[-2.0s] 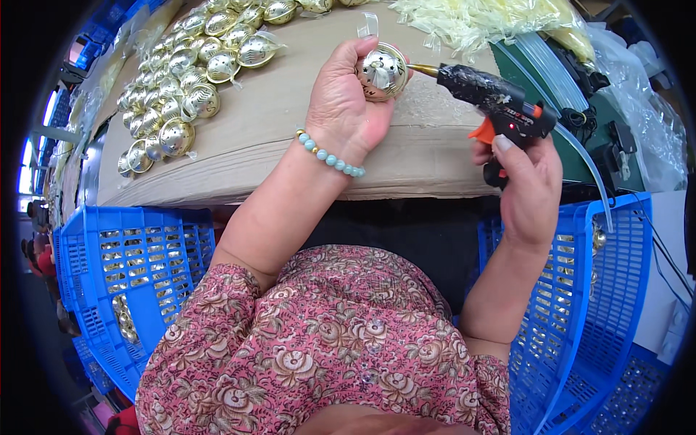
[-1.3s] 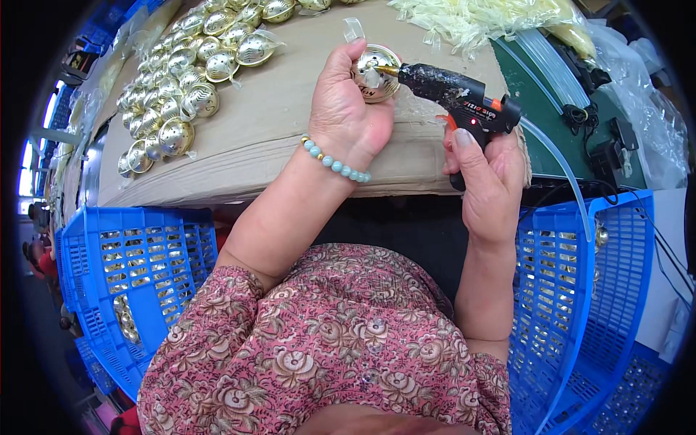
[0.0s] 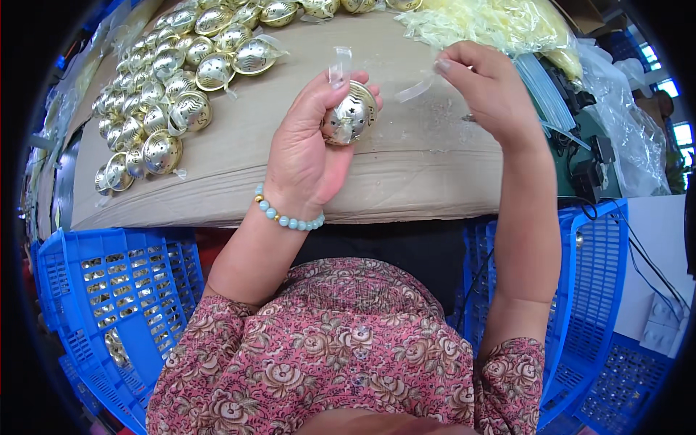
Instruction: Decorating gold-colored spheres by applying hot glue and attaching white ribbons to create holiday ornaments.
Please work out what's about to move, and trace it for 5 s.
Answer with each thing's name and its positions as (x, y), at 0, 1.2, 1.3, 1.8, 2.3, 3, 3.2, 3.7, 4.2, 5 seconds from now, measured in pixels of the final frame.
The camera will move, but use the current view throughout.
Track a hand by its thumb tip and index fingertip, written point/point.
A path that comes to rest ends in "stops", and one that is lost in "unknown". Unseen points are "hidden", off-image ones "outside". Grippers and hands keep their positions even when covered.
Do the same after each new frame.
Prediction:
gold sphere ornament: (348, 112) (415, 156) (413, 152) (423, 150) (416, 154) (426, 151) (428, 155) (432, 154) (445, 156) (584, 269)
gold sphere ornament: (253, 57) (253, 57) (253, 57) (253, 57) (253, 57) (253, 57) (253, 57) (253, 57) (253, 57) (278, 58)
sheer white ribbon bow: (426, 80) (455, 153) (455, 152) (430, 213) (427, 148) (417, 137) (418, 135) (430, 149) (435, 137) hidden
left hand: (336, 84)/(349, 72) (409, 118)/(424, 112) (406, 111)/(420, 106) (388, 87)/(415, 104) (422, 125)/(426, 109) (400, 111)/(415, 105) (404, 110)/(417, 105) (421, 125)/(424, 106) (417, 111)/(432, 96) (289, 69)/(280, 35)
right hand: (444, 70)/(446, 71) (474, 146)/(461, 145) (495, 140)/(469, 133) (463, 201)/(450, 196) (447, 145)/(443, 142) (437, 135)/(436, 139) (443, 129)/(436, 133) (441, 161)/(441, 127) (435, 167)/(455, 122) (575, 207)/(562, 196)

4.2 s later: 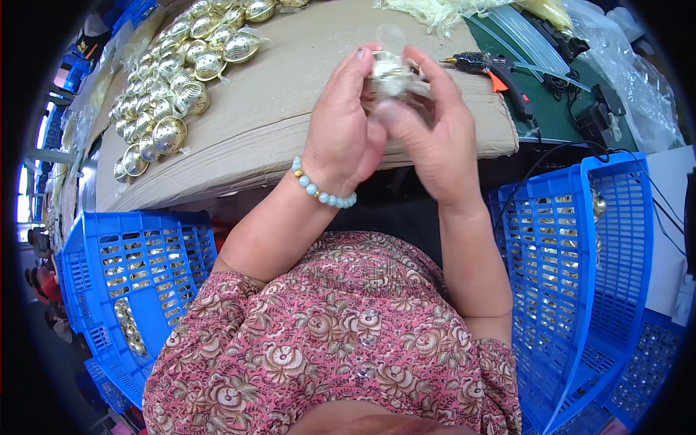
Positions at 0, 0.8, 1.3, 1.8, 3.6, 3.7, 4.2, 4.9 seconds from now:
black hot glue gun: (493, 69) (493, 69) (493, 69) (493, 69) (463, 69) (464, 68) (436, 71) (500, 73)
gold sphere ornament: (394, 83) (595, 197) hidden hidden hidden hidden hidden hidden
gold sphere ornament: (240, 46) (260, 46) (361, 83) (365, 84) (349, 66) stops
left hand: (366, 54)/(385, 42) (272, 54)/(259, 28) (350, 44)/(368, 36) (343, 38)/(375, 50) (330, 34)/(341, 37) stops
right hand: (397, 102)/(414, 61) (566, 124)/(549, 116) (391, 69)/(390, 60) (418, 62)/(405, 48) (470, 107)/(466, 77) (470, 104)/(467, 72) (449, 89)/(427, 86) (506, 81)/(494, 89)

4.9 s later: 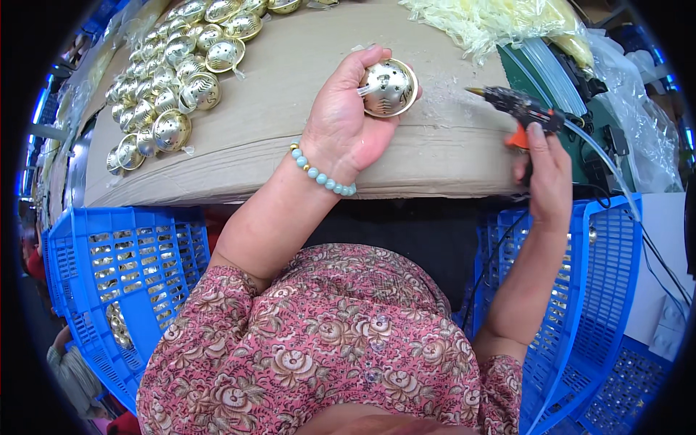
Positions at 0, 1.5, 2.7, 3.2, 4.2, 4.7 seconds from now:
black hot glue gun: (526, 113) hidden (540, 124) stops
gold sphere ornament: (388, 88) (367, 102) (403, 139) (406, 122) (400, 124) (403, 132)
sheer white ribbon bow: hidden (493, 60) (449, 99) (449, 164) (420, 122) (405, 120)
left hand: (367, 49)/(383, 54) (352, 64)/(374, 66) (426, 118)/(429, 113) (408, 74)/(422, 92) (400, 98)/(409, 85) (381, 99)/(405, 95)
right hand: (533, 125)/(517, 128) (511, 44)/(498, 37) (538, 104)/(465, 99) (465, 149)/(455, 132) (436, 123)/(440, 112) (424, 115)/(426, 120)

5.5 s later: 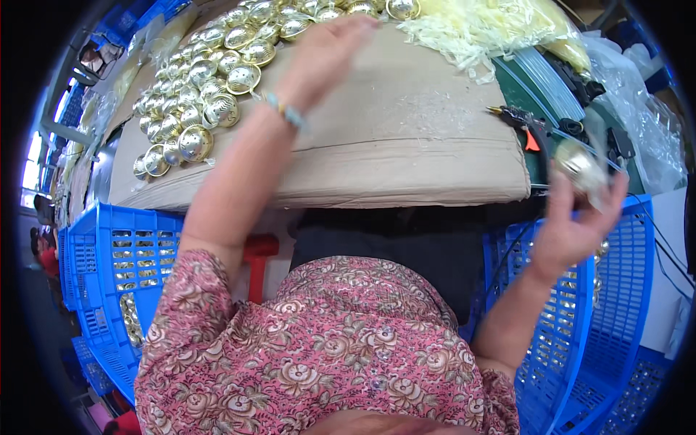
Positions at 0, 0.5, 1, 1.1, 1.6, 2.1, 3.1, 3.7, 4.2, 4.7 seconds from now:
black hot glue gun: (525, 123) (525, 123) (525, 123) (525, 123) (525, 123) (525, 123) (543, 112) (488, 131) (476, 128) (529, 129)
gold sphere ornament: (294, 26) (301, 30) (370, 88) (368, 95) (408, 132) (415, 148) (405, 96) (407, 99) (398, 98) (383, 97)
left hand: (371, 30)/(370, 30) (310, 34)/(292, 22) (381, 96)/(391, 65) (379, 92)/(395, 64) (396, 89)/(431, 108) (403, 121)/(438, 116) (395, 59)/(405, 65) (390, 61)/(396, 64) (381, 62)/(382, 67) (369, 71)/(369, 75)
right hand: (562, 176)/(615, 174) (611, 217)/(601, 203) (412, 95)/(410, 82) (421, 99)/(417, 90) (486, 130)/(438, 93) (454, 102)/(449, 91) (545, 139)/(549, 131) (482, 158)/(481, 131) (473, 154)/(470, 133) (551, 128)/(560, 148)

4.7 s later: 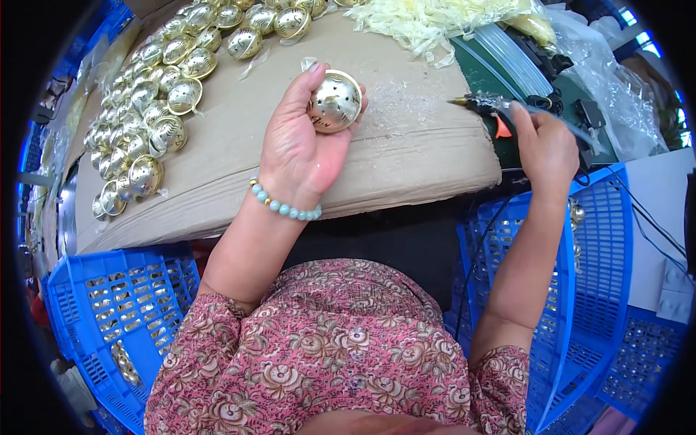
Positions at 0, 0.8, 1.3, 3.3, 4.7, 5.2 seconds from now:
black hot glue gun: (497, 110) hidden hidden (506, 128) stops
gold sphere ornament: (334, 101) (348, 134) (357, 139) (368, 148) hidden hidden
gold sphere ornament: (244, 43) (244, 43) (244, 43) (244, 43) (262, 40) (358, 115)
sheer white ribbon bow: hidden (435, 104) (415, 135) (377, 125) hidden hidden
left hand: (317, 68)/(319, 72) (349, 108)/(369, 81) (367, 114)/(381, 104) (353, 111)/(373, 107) (256, 21)/(266, 20) (345, 77)/(377, 78)
right hand: (521, 108)/(531, 128) (448, 104)/(440, 114) (442, 125)/(428, 112) (395, 133)/(394, 137) (567, 174)/(552, 160) (396, 100)/(394, 87)

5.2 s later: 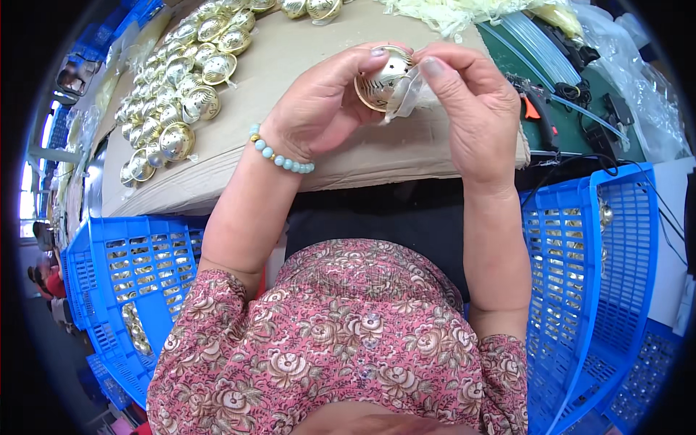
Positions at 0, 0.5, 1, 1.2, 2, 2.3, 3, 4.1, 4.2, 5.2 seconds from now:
black hot glue gun: (529, 96) (529, 96) (529, 96) (523, 92) (479, 89) (466, 89) (523, 86) (523, 86) (523, 86) hidden
gold sphere ornament: (387, 79) (408, 117) (393, 97) (382, 80) (386, 68) (382, 70) (372, 68) (385, 110) (385, 109) (396, 112)
sheer white ribbon bow: hidden hidden hidden hidden hidden hidden hidden (430, 64) (430, 66) (497, 102)
left hand: (375, 49)/(406, 52) (398, 79)/(437, 85) (411, 66)/(421, 72) (388, 44)/(398, 51) (380, 33)/(382, 36) (375, 34)/(379, 38) (362, 42)/(370, 46) (376, 74)/(409, 77) (374, 74)/(407, 78) (409, 93)/(418, 82)
right hand: (423, 68)/(422, 58) (445, 63)/(450, 49) (530, 92)/(550, 98) (534, 107)/(552, 112) (481, 120)/(473, 98) (471, 118)/(467, 101) (538, 76)/(544, 84) (448, 72)/(442, 56) (443, 74)/(439, 61) (495, 96)/(496, 72)

